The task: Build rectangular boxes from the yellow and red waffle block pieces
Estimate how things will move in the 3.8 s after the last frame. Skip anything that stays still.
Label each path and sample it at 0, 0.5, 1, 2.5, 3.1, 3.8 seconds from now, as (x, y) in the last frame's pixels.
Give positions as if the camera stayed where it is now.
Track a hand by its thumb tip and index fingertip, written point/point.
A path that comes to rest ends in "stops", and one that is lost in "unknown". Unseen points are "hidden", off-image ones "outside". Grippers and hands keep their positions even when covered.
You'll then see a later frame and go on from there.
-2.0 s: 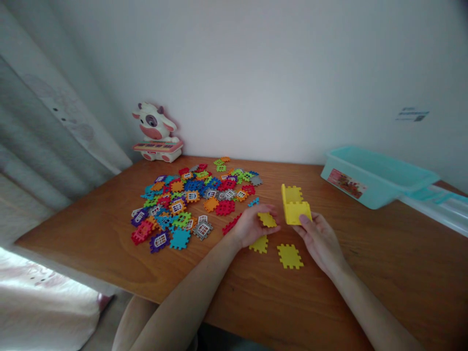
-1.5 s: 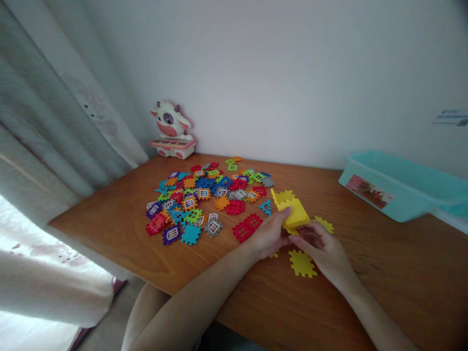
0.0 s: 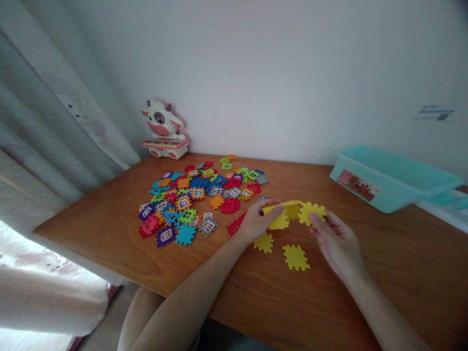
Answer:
yellow waffle block box assembly with white window: (282, 214) (282, 217) (283, 218) (286, 223) (290, 224) (291, 226)
yellow square waffle tile: (312, 214) (299, 212) (301, 215) (306, 220) (306, 220) (309, 222)
left hand: (285, 209)/(283, 204) (290, 218)/(286, 206) (290, 219)/(287, 206) (295, 220)/(294, 211) (299, 226)/(298, 214) (298, 216)/(295, 212)
right hand: (311, 215)/(308, 209) (302, 219)/(298, 212) (302, 219)/(300, 214) (298, 225)/(299, 221) (305, 223)/(305, 203) (302, 221)/(303, 204)

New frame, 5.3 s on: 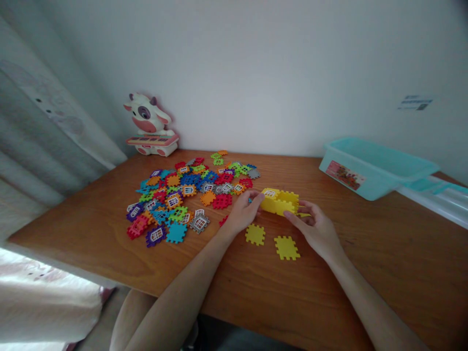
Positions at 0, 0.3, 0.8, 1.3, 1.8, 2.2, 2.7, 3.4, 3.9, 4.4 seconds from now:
yellow waffle block box assembly with white window: (279, 202) (282, 202) (280, 208) (280, 208) (280, 208) (280, 208) (280, 208) (283, 211) (274, 198) (271, 201)
yellow square waffle tile: (303, 214) (303, 214) (303, 214) (306, 211) (311, 214) (315, 210) (313, 206) (309, 205) (310, 205) (316, 201)
yellow square waffle tile: (255, 234) (255, 234) (255, 234) (255, 234) (263, 230) stops
left hand: (262, 194)/(262, 195) (275, 226)/(263, 216) (277, 255)/(270, 228) (258, 247)/(271, 227) (268, 241)/(268, 221) (275, 243)/(268, 225) (271, 236)/(270, 225) (278, 223)/(266, 196) (279, 204)/(269, 198) (275, 217)/(262, 195)
right hand: (285, 211)/(295, 203) (285, 215)/(299, 207) (297, 206)/(299, 217) (302, 215)/(304, 204) (302, 215)/(308, 206) (311, 208)/(304, 206) (301, 207)/(302, 200) (302, 208)/(298, 207) (313, 199)/(311, 193) (308, 204)/(310, 201)

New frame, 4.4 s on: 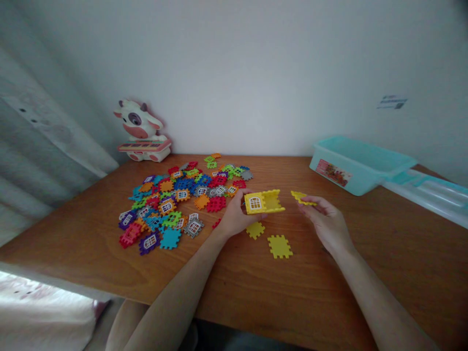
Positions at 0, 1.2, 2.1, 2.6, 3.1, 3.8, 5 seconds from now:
yellow waffle block box assembly with white window: (263, 202) hidden (269, 212) (268, 211) (269, 213) (272, 216) (272, 208)
yellow square waffle tile: (302, 199) (299, 217) (299, 211) (299, 211) (299, 211) (302, 213) (298, 212)
right hand: (298, 202)/(300, 199) (296, 213)/(302, 207) (291, 207)/(292, 206) (290, 207)/(292, 207) (288, 207)/(286, 206) (285, 209)/(284, 212) (296, 199)/(290, 201)

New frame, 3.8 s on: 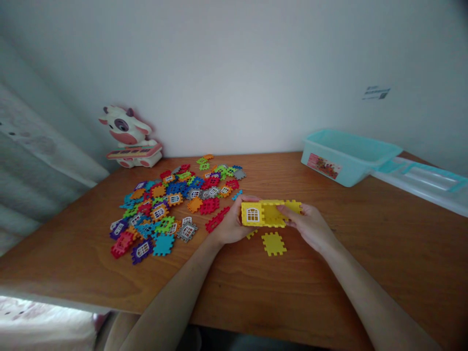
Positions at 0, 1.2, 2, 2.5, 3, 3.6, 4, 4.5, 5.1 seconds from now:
yellow waffle block box assembly with white window: (265, 214) (264, 206) (256, 199) (259, 202) (248, 192) (250, 189) (255, 197) (258, 212) (256, 217)
yellow square waffle tile: (292, 209) (289, 207) (283, 209) (288, 215) (276, 197) (273, 187) (276, 198) (278, 213) hidden
yellow square waffle tile: (252, 235) (252, 235) (252, 235) (252, 235) (252, 235) (252, 225) (295, 207) (297, 197) (274, 220)
left hand: (263, 229)/(256, 204) (264, 221)/(254, 201) (250, 193)/(249, 194) (254, 195)/(252, 200) (243, 189)/(240, 190) (244, 195)/(235, 188) (254, 209)/(242, 193) (253, 226)/(249, 199) (260, 230)/(257, 202)
right hand: (276, 206)/(276, 208) (286, 195)/(281, 198) (274, 213)/(275, 207) (272, 215)/(274, 216) (273, 216)/(281, 204) (256, 236)/(254, 229) (291, 211)/(292, 197) (291, 199)/(291, 196) (275, 219)/(273, 216)

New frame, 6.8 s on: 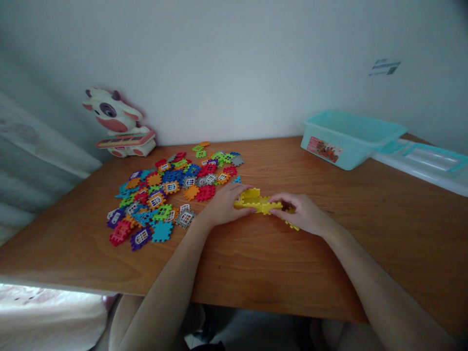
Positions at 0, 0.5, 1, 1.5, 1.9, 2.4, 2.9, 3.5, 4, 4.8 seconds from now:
yellow waffle block box assembly with white window: (252, 201) (251, 201) (254, 199) (254, 200) (256, 202) (258, 203) (258, 203) (251, 202) (261, 209) (271, 218)
yellow square waffle tile: (269, 206) (267, 206) (268, 205) (267, 206) (268, 210) (268, 208) (267, 208) (265, 211) (277, 219) hidden
yellow square waffle tile: (292, 221) (292, 221) (292, 221) (292, 221) (292, 221) (292, 221) (292, 221) (292, 221) (296, 206) (288, 190)
left hand: (255, 211)/(254, 189) (255, 210)/(253, 190) (263, 209)/(261, 203) (261, 209)/(261, 206) (258, 212)/(258, 206) (257, 212)/(259, 206) (261, 213)/(257, 205) (255, 214)/(245, 183) (261, 221)/(256, 195) (257, 194)/(258, 192)
right hand: (271, 210)/(267, 206) (269, 210)/(271, 210) (269, 210)/(271, 208) (267, 212)/(267, 211) (265, 214)/(265, 215) (265, 213)/(267, 216) (270, 213)/(267, 214) (285, 220)/(281, 199) (288, 208)/(293, 194) (288, 186)/(286, 185)

